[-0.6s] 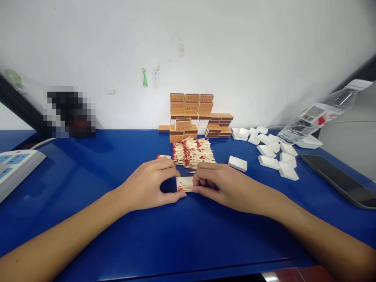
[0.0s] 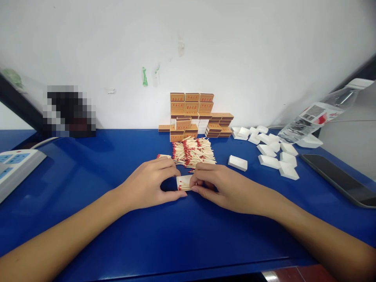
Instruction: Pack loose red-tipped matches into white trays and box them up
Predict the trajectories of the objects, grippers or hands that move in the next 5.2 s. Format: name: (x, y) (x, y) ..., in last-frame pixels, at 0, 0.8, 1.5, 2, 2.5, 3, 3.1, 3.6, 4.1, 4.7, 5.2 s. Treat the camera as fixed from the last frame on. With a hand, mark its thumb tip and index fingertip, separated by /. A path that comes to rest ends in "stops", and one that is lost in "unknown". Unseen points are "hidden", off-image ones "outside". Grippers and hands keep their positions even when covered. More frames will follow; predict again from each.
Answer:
small bunch of red-tipped matches: hidden hidden (197, 171) (196, 171) (194, 176) (196, 178) (196, 178) (198, 178) (196, 177) (198, 179) (198, 180)
right hand: (195, 187)/(194, 191) (193, 191)/(187, 192) (200, 171)/(204, 172) (201, 170)/(204, 174) (199, 178)/(202, 177) (199, 172)/(203, 175) (199, 172)/(203, 174) (200, 175)/(208, 179) (198, 177)/(203, 178) (201, 179)/(206, 183) (202, 180)/(206, 184)

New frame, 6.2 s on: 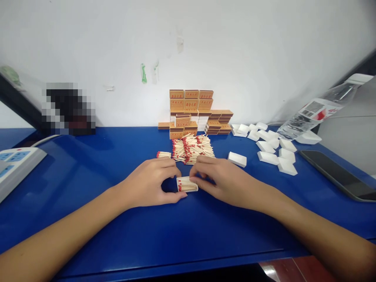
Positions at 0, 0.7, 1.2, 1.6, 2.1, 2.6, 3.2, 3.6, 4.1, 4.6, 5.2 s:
small bunch of red-tipped matches: hidden (193, 160) (192, 161) (186, 180) (186, 182) (185, 183) (185, 183) (186, 184) (186, 183) hidden hidden
right hand: (194, 177)/(194, 180) (194, 162)/(197, 161) (195, 160)/(198, 161) (187, 179)/(192, 180) (192, 183)/(194, 185) (191, 183)/(192, 184) (189, 181)/(193, 184) (189, 180)/(194, 184) (192, 181)/(192, 184) (196, 171)/(198, 174) (196, 169)/(200, 169)

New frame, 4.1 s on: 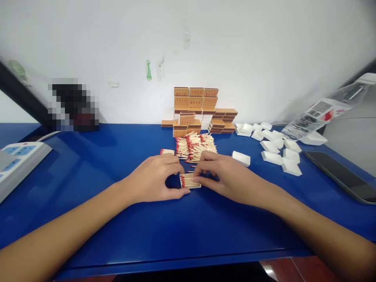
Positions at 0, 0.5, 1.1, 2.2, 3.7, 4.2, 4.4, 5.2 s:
small bunch of red-tipped matches: hidden hidden (196, 164) (194, 163) (191, 177) (187, 181) (187, 181) (190, 181)
right hand: (196, 178)/(195, 181) (199, 168)/(201, 172) (200, 167)/(203, 167) (197, 162)/(198, 164) (199, 175)/(201, 178) (188, 184)/(189, 187) (189, 183)/(193, 185) (199, 169)/(203, 172)

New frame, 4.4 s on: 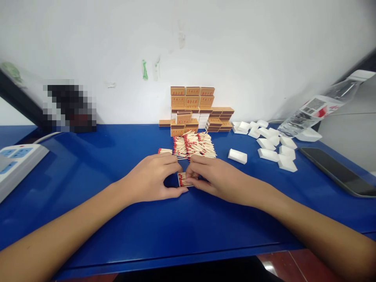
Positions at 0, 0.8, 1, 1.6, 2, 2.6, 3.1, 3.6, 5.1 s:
white matchbox tray: (185, 179) (188, 180) (188, 180) (187, 174) (186, 168) (186, 168) (179, 153) (181, 158) (188, 177)
left hand: (187, 187)/(179, 178) (186, 189)/(181, 178) (187, 188)/(180, 178) (186, 181)/(181, 172) (184, 174)/(180, 164) (183, 176)/(179, 167) (177, 160)/(172, 153) (179, 165)/(174, 156) (187, 185)/(181, 175)
right hand: (187, 182)/(191, 183) (196, 168)/(200, 171) (197, 168)/(200, 171) (205, 164)/(210, 168) (208, 159)/(212, 163) (203, 174)/(207, 175) (195, 170)/(199, 172) (202, 164)/(207, 169) (192, 174)/(192, 176)

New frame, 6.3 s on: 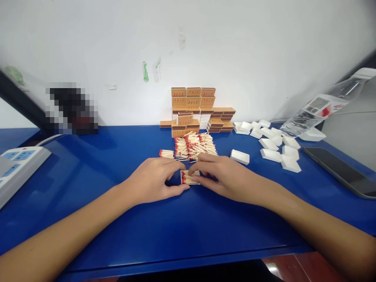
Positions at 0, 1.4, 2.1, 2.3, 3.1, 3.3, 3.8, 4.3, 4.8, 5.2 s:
small bunch of red-tipped matches: hidden (214, 164) (211, 166) (211, 166) (206, 165) (196, 176) (197, 179) (195, 178) (193, 178) (192, 179)
right hand: (193, 179)/(191, 179) (215, 161)/(221, 163) (216, 165)/(223, 170) (216, 166)/(222, 169) (210, 166)/(214, 169) (204, 176)/(207, 178) (201, 174)/(204, 173) (202, 177)/(208, 181) (198, 176)/(204, 177) (199, 179)/(204, 183)

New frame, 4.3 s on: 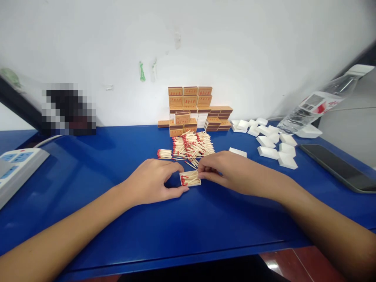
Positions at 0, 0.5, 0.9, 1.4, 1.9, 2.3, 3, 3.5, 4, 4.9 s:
right hand: (200, 175)/(205, 180) (195, 174)/(201, 176) (197, 177)/(201, 181) (198, 170)/(201, 172) (197, 171)/(199, 173) (193, 175)/(193, 178) (196, 167)/(197, 170) (198, 166)/(201, 170) (195, 164)/(200, 163) (205, 160)/(208, 162)

